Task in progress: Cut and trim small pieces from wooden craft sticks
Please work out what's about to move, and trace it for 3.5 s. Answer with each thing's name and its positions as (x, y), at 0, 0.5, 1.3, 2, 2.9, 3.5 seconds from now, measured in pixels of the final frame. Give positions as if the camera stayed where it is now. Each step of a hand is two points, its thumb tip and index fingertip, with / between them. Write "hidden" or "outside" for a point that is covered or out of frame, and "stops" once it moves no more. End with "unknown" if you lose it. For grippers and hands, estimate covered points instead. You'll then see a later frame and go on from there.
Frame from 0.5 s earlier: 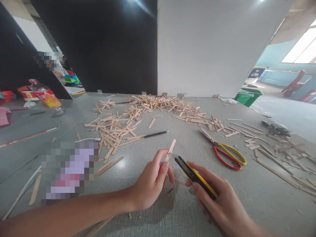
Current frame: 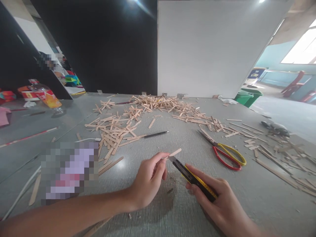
left hand: (167, 159)/(172, 161) (166, 159)/(166, 159) (166, 158)/(165, 164) (169, 157)/(169, 156) stops

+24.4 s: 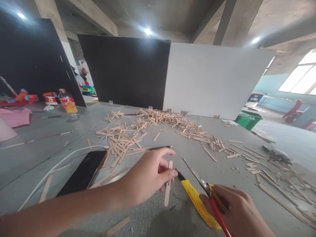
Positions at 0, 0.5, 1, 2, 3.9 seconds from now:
scissors with red and yellow handles: (213, 197) (212, 182) stops
wooden craft stick: (168, 184) (169, 181) (176, 218) (160, 170) (160, 170)
left hand: (180, 171)/(178, 159) (173, 171)/(169, 170) (175, 206)/(172, 205) (150, 152)/(149, 146) (147, 152)/(148, 147)
right hand: (203, 192)/(218, 211) (208, 180)/(217, 191) stops

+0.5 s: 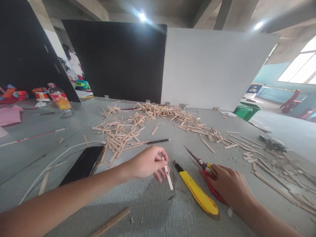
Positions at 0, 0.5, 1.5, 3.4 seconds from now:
wooden craft stick: (167, 174) (174, 208) (158, 163) (158, 163)
left hand: (171, 164)/(167, 163) (173, 197)/(170, 196) (148, 146)/(147, 140) (145, 146)/(145, 141)

